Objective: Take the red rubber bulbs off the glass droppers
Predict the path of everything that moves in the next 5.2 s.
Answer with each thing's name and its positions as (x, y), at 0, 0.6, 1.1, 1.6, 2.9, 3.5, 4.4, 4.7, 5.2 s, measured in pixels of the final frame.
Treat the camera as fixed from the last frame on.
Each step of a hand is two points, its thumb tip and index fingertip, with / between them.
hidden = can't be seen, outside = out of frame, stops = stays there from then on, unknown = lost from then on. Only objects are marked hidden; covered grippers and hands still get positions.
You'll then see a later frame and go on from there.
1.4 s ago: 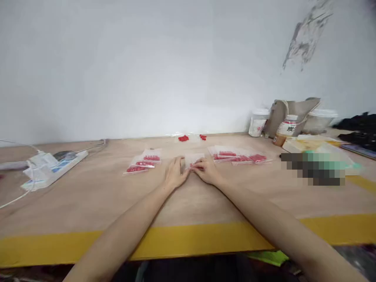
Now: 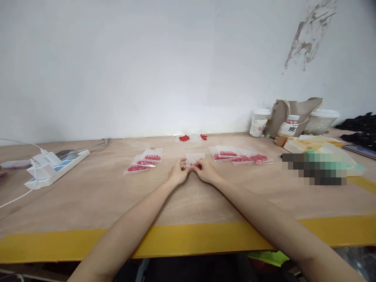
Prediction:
clear zip bag of droppers: (193, 161) (193, 162) (191, 165) (193, 169) (192, 172) (191, 170) (180, 168) (182, 168) (184, 168)
bunch of red-bulb glass droppers: hidden hidden hidden hidden (198, 171) (202, 163) (207, 161) (207, 163) (202, 162)
bunch of red-bulb glass droppers: hidden hidden hidden hidden hidden (196, 173) (181, 169) (184, 168) (186, 169)
left hand: (191, 168)/(187, 160) (191, 171)/(190, 161) (189, 172)/(189, 160) (189, 171)/(189, 160) (193, 177)/(191, 166) (189, 174)/(186, 165) (175, 173)/(180, 165) (182, 172)/(183, 164) (184, 172)/(184, 165)
right hand: (192, 167)/(193, 169) (195, 164)/(194, 167) (200, 164)/(199, 165) (209, 163)/(205, 165) (198, 178)/(198, 170) (201, 167)/(200, 163) (208, 167)/(207, 166) (205, 170)/(208, 158) (205, 163)/(207, 159)

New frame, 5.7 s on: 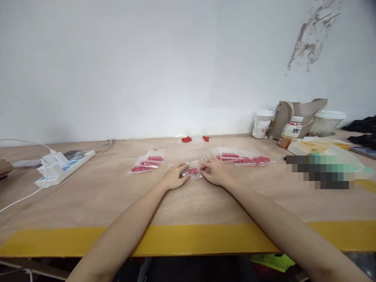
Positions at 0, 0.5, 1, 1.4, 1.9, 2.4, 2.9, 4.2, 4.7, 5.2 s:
clear zip bag of droppers: (189, 170) (190, 173) (190, 170) (183, 167) (175, 170) (176, 170) (164, 175) stops
clear zip bag of droppers: (155, 156) (155, 156) (155, 156) (155, 156) (155, 156) (155, 156) (156, 155) (188, 165) stops
bunch of red-bulb glass droppers: (192, 171) (192, 174) (201, 167) (216, 152) (213, 163) (213, 163) (212, 164) hidden hidden hidden
left hand: (190, 175)/(190, 166) (191, 177)/(192, 167) (190, 176)/(188, 166) (185, 173)/(178, 166) (191, 174)/(187, 166) (181, 171)/(184, 168) (163, 160)/(166, 158) (196, 168)/(198, 168) (194, 174)/(196, 176) (195, 176)/(192, 176)
right hand: (203, 171)/(201, 170) (197, 175)/(198, 173) (199, 171)/(199, 168) (219, 152)/(220, 150) (213, 163)/(209, 162) (215, 161)/(213, 161) (214, 161)/(215, 163) (204, 171)/(203, 166) (199, 173)/(198, 174) (199, 176)/(195, 177)

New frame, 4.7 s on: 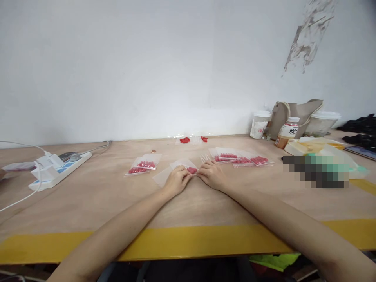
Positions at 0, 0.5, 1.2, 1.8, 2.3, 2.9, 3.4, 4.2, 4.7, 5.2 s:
clear zip bag of droppers: (186, 167) (186, 167) (187, 167) (190, 170) (189, 177) (189, 176) (189, 176) (189, 175) (188, 175) (180, 172)
bunch of red-bulb glass droppers: hidden hidden hidden hidden (194, 177) (193, 175) (192, 176) (194, 174) (201, 175) (215, 159)
bunch of red-bulb glass droppers: hidden hidden hidden hidden hidden hidden hidden hidden (190, 172) (182, 171)
left hand: (193, 175)/(194, 177) (193, 178)/(191, 178) (192, 177)/(194, 178) (188, 174)/(193, 171) (188, 180)/(191, 171) (189, 180)/(191, 172) (188, 179)/(191, 171) (188, 178)/(191, 171) (187, 178)/(189, 171) (179, 176)/(180, 169)
right hand: (198, 174)/(197, 175) (197, 177)/(194, 179) (196, 177)/(195, 180) (197, 178)/(195, 181) (203, 174)/(201, 175) (197, 186)/(197, 177) (196, 182)/(196, 177) (196, 180)/(198, 177) (202, 181)/(201, 176) (220, 158)/(220, 156)

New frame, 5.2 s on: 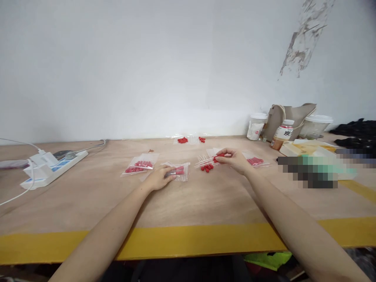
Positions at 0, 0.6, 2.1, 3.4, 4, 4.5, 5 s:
clear zip bag of droppers: (150, 175) (150, 175) (150, 175) (150, 175) (159, 175) (165, 176) (163, 172)
clear zip bag of droppers: (177, 172) (176, 170) (183, 178) (179, 170) (175, 169) (171, 160) (170, 160)
bunch of red-bulb glass droppers: (179, 171) (178, 170) (185, 179) (199, 168) (207, 161) stops
left hand: (176, 175)/(177, 168) (175, 175)/(176, 168) (181, 181)/(184, 171) (176, 171)/(174, 166) (160, 179)/(165, 173) (172, 169)/(171, 166) (176, 174)/(174, 167)
right hand: (216, 158)/(217, 156) (209, 165)/(205, 164) (189, 182)/(190, 177) (203, 169)/(201, 168) (209, 160)/(205, 162) (202, 167)/(203, 159) (210, 166)/(206, 164)

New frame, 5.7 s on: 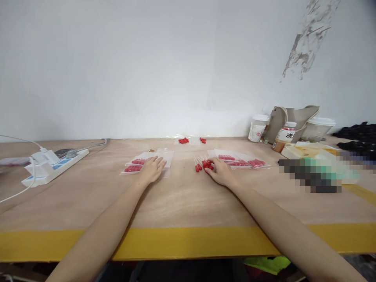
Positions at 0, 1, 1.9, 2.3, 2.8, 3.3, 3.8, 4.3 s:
clear zip bag of droppers: (142, 160) (138, 156) (182, 171) (184, 171) (184, 170) (184, 170) (184, 169) (183, 174)
left hand: (162, 161)/(163, 158) (148, 152)/(151, 151) (182, 178)/(181, 181) (186, 180)/(184, 180) (186, 178)/(187, 180) (187, 181)/(185, 180) (188, 177)/(190, 181) (182, 171)/(184, 170)
right hand: (208, 168)/(207, 162) (199, 176)/(196, 169) (197, 178)/(195, 172) (194, 176)/(193, 176) (194, 176)/(193, 177) (193, 176)/(191, 179) (191, 177)/(190, 179) (194, 180)/(192, 183)

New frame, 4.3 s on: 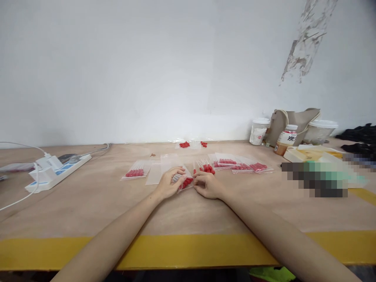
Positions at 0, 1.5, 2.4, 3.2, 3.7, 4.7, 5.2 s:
clear zip bag of droppers: (184, 179) (185, 185) (175, 187) (176, 186) (178, 187) (181, 187) (181, 187)
bunch of red-bulb glass droppers: (187, 183) (192, 185) (204, 173) (198, 168) stops
left hand: (183, 175)/(185, 175) (183, 192)/(185, 180) (166, 186)/(169, 181) (172, 180)/(173, 176) (175, 183)/(176, 175) (180, 179)/(182, 175) (179, 179)/(182, 175)
right hand: (196, 185)/(193, 188) (196, 185)/(195, 180) (212, 169)/(210, 167) (198, 172)/(193, 170) (194, 182)/(193, 182) (186, 193)/(182, 187) (185, 193)/(186, 189)

